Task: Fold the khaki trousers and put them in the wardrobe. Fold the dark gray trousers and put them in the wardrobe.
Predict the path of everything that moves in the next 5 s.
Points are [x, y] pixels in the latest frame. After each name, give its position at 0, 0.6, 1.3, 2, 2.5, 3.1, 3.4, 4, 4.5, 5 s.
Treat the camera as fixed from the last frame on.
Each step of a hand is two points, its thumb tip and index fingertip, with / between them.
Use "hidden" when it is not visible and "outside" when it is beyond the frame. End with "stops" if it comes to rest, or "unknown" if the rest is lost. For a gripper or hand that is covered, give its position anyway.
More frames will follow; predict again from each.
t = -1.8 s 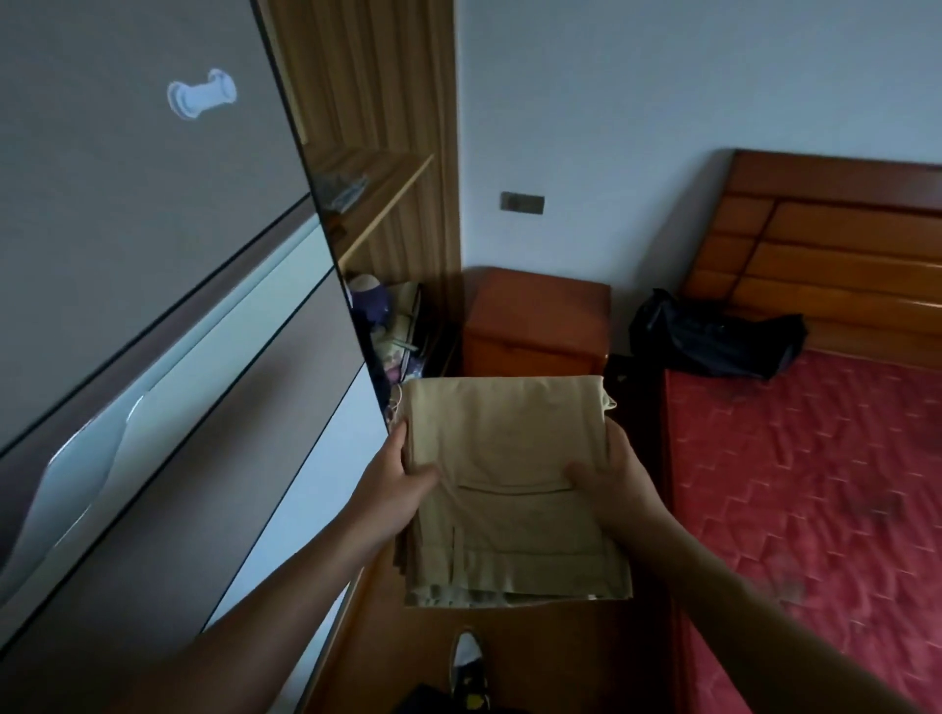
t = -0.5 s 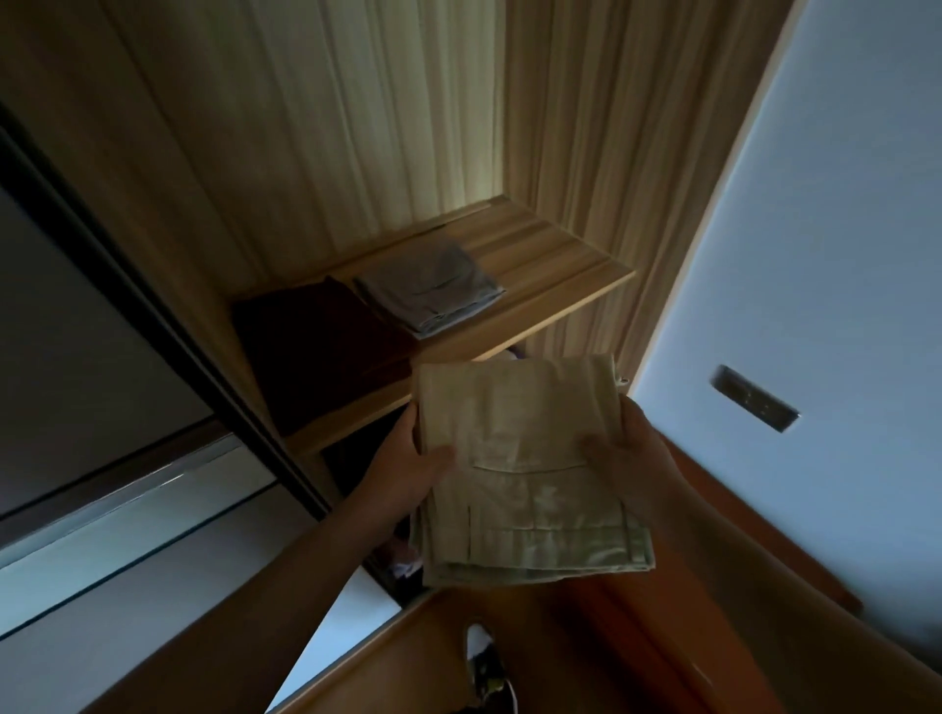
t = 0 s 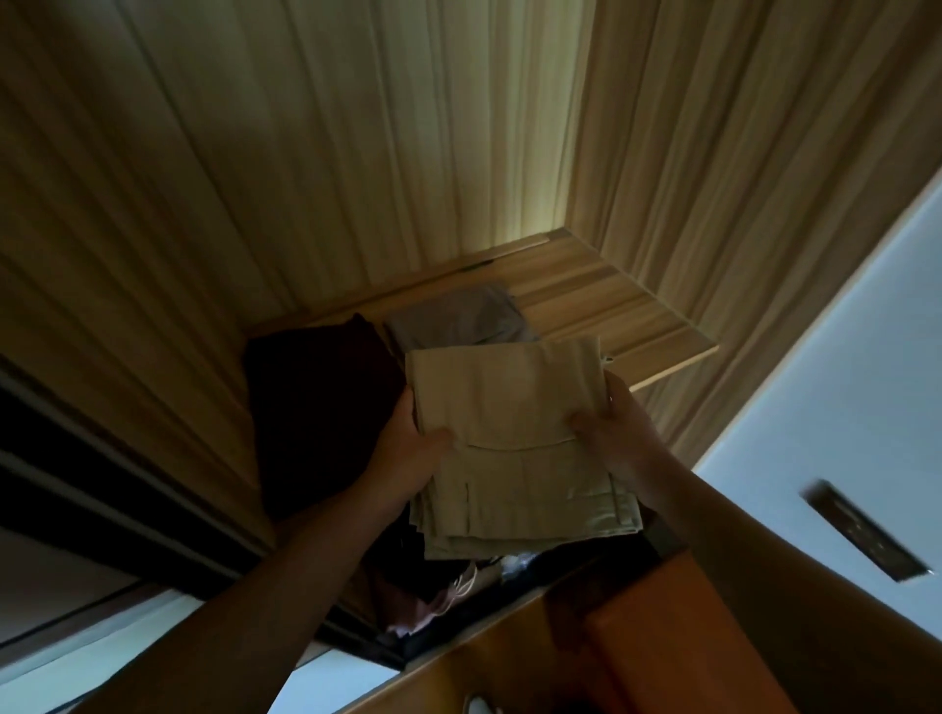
folded khaki trousers: [515, 445] [490, 345] [474, 340] [470, 338] [470, 338] [470, 338] hidden hidden hidden hidden
left hand: [455, 430]/[433, 377] [446, 348]/[410, 319] [430, 354]/[397, 331] [457, 353]/[421, 334] [453, 377]/[424, 362] [339, 617]/[321, 613] outside unknown
right hand: [574, 416]/[586, 375] [521, 313]/[522, 282] [511, 324]/[506, 300] [475, 342]/[471, 315] [473, 362]/[472, 350] [350, 582]/[342, 571] outside unknown

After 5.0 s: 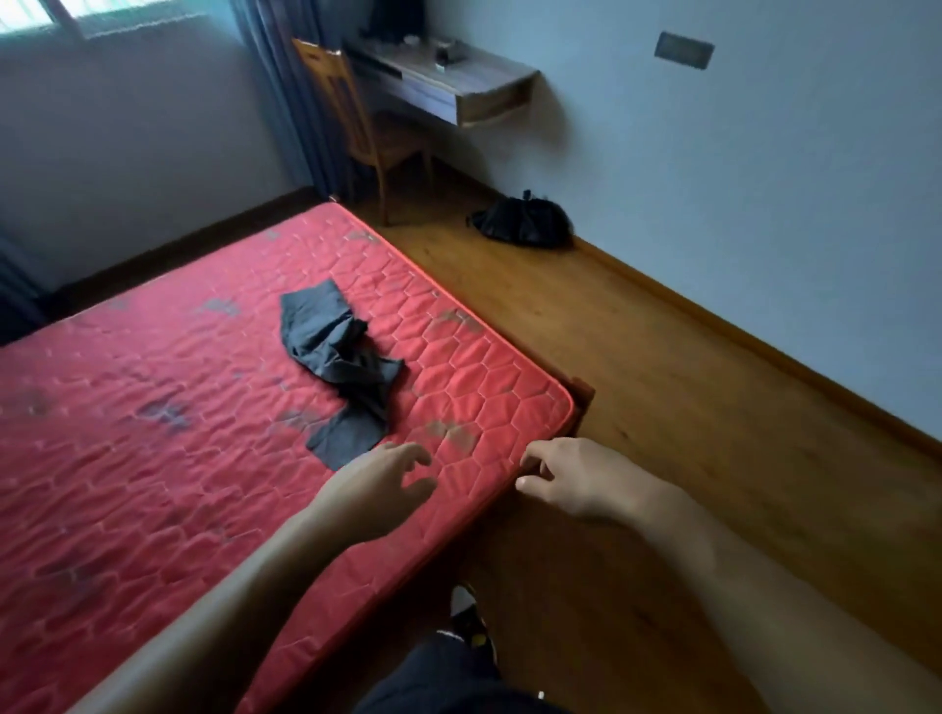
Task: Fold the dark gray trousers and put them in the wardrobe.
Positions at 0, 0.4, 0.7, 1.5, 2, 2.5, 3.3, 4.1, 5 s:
dark gray trousers: [344, 362] [344, 362] [344, 362] [344, 362] [344, 362] [346, 369] [343, 355] [396, 380] [346, 345]
left hand: [436, 480]/[432, 462] [403, 391]/[396, 383] [399, 354]/[387, 353] [367, 332]/[358, 338] [360, 380]/[355, 381] [388, 418]/[388, 413] [362, 370]/[364, 363] [346, 314]/[349, 321] [272, 258]/[276, 249]
right hand: [514, 479]/[521, 462] [465, 377]/[466, 372] [448, 333]/[446, 334] [405, 310]/[404, 312] [386, 364]/[388, 362] [385, 406]/[384, 407] [346, 346]/[351, 342] [370, 281]/[357, 290] [308, 227]/[296, 235]

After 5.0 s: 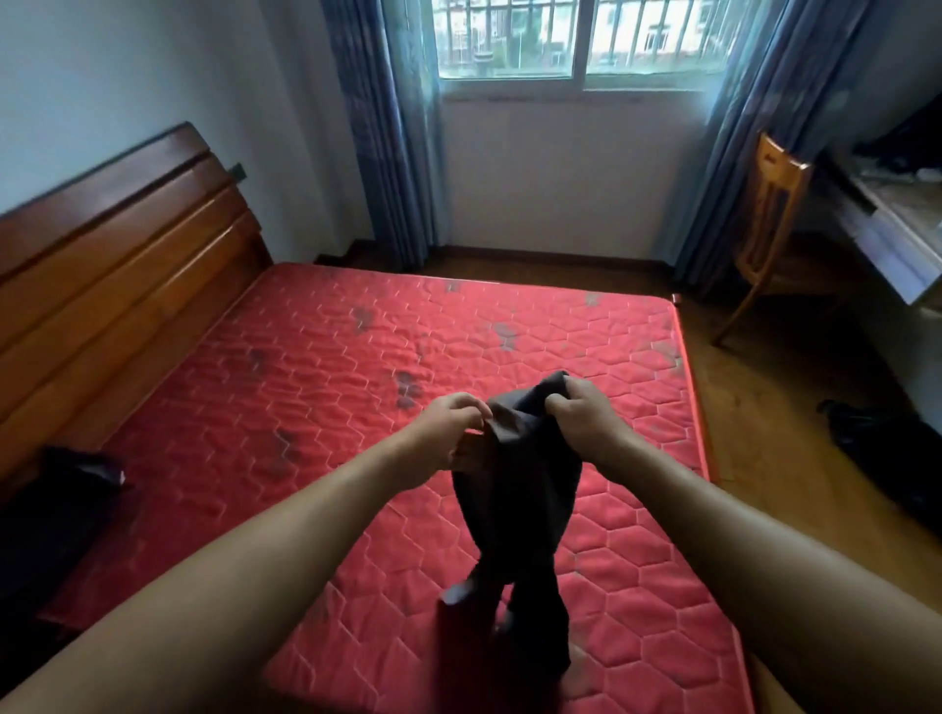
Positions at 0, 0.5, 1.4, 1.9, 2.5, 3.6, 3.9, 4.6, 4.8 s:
dark gray trousers: [518, 508] [558, 470] [454, 422] [404, 424] [374, 429] [428, 347] [419, 374] [411, 398] [413, 415]
left hand: [484, 426]/[494, 420] [538, 396]/[548, 381] [369, 318]/[396, 287] [272, 262]/[306, 259] [250, 310]/[239, 309] [239, 179]/[268, 149] [234, 169]/[259, 177] [365, 177]/[373, 165] [363, 198]/[371, 186]
right hand: [552, 407]/[533, 408] [562, 466]/[556, 455] [525, 368]/[517, 343] [468, 401]/[450, 364] [481, 373]/[490, 391] [556, 196]/[505, 159] [536, 190]/[520, 188] [412, 203]/[378, 195] [440, 220]/[397, 219]

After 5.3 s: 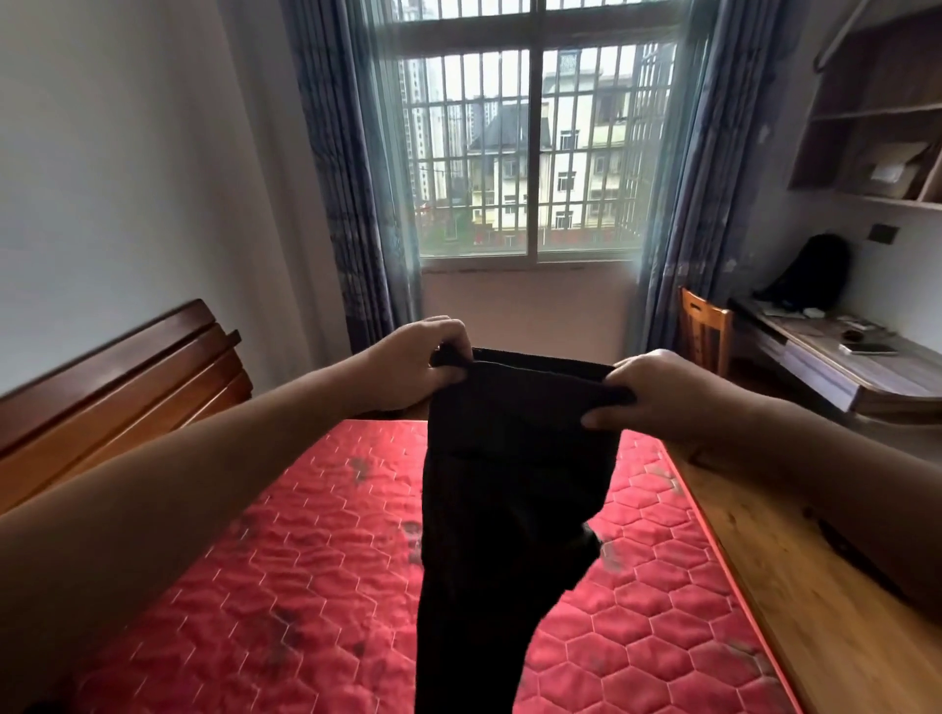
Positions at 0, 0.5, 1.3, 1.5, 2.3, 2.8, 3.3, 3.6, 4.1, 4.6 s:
dark gray trousers: [508, 537] [565, 545] [585, 562] [588, 565] [563, 560] [614, 550] [678, 551] [715, 531] [699, 522] [555, 502]
left hand: [458, 375]/[466, 361] [469, 414]/[491, 368] [481, 453]/[503, 431] [475, 457]/[488, 449] [523, 421]/[502, 418] [570, 415]/[553, 415] [611, 414]/[584, 420] [606, 395]/[591, 394] [588, 364]/[577, 367] [461, 351]/[440, 349]
right hand: [577, 424]/[606, 418] [586, 387]/[599, 392] [600, 402]/[612, 405] [597, 402]/[610, 408] [638, 415]/[624, 402] [677, 432]/[643, 411] [715, 402]/[712, 412] [713, 372]/[704, 368] [737, 365]/[716, 357] [594, 342]/[611, 340]

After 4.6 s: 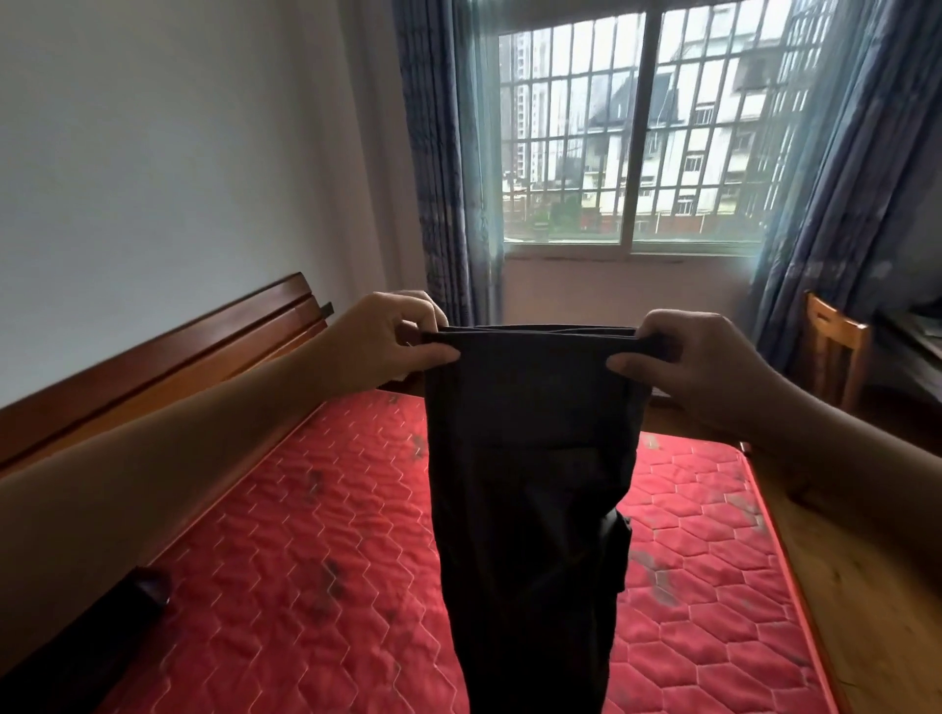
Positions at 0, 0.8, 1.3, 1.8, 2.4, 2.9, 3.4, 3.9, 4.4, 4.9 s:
dark gray trousers: [530, 537] [425, 488] [472, 486] [451, 479] [420, 496] [420, 511] [417, 521] [395, 511] [442, 528] [457, 592]
left hand: [453, 357]/[432, 352] [426, 365]/[436, 335] [445, 340]/[445, 330] [368, 320]/[380, 303] [385, 339]/[399, 327] [360, 334]/[371, 320] [369, 336]/[378, 324] [370, 335]/[371, 325] [337, 366]/[346, 346] [347, 357]/[350, 312]
right hand: [608, 362]/[633, 361] [424, 330]/[437, 294] [546, 451]/[547, 450] [532, 459]/[519, 437] [420, 443]/[439, 389] [480, 506]/[463, 489] [476, 487]/[468, 480] [446, 466]/[470, 407] [450, 367]/[445, 341] [502, 377]/[495, 347]

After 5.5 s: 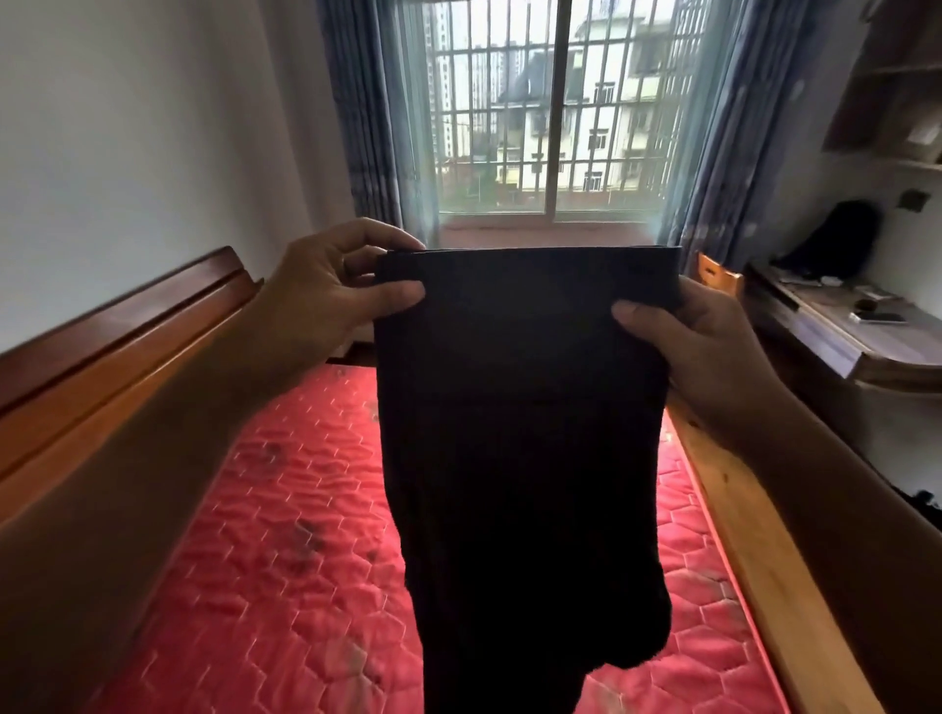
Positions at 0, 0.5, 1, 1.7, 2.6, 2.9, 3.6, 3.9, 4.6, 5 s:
dark gray trousers: [523, 537] [476, 543] [470, 552] [487, 533] [495, 543] stops
left hand: [419, 288]/[421, 249] [421, 390]/[428, 377] [430, 433]/[434, 429] [459, 428]/[464, 422] [477, 577]/[473, 548] [471, 595]/[466, 570] [456, 652]/[450, 632] [458, 650]/[453, 640] [452, 672]/[453, 676] [449, 690]/[447, 688]
right hand: [620, 303]/[601, 283] [533, 405]/[528, 396] [515, 455]/[514, 440] [512, 440]/[513, 432] [494, 575]/[502, 556] [493, 595]/[505, 573] [509, 649]/[523, 647] [503, 643]/[505, 641] [499, 698]/[495, 703] [501, 703]/[498, 709]

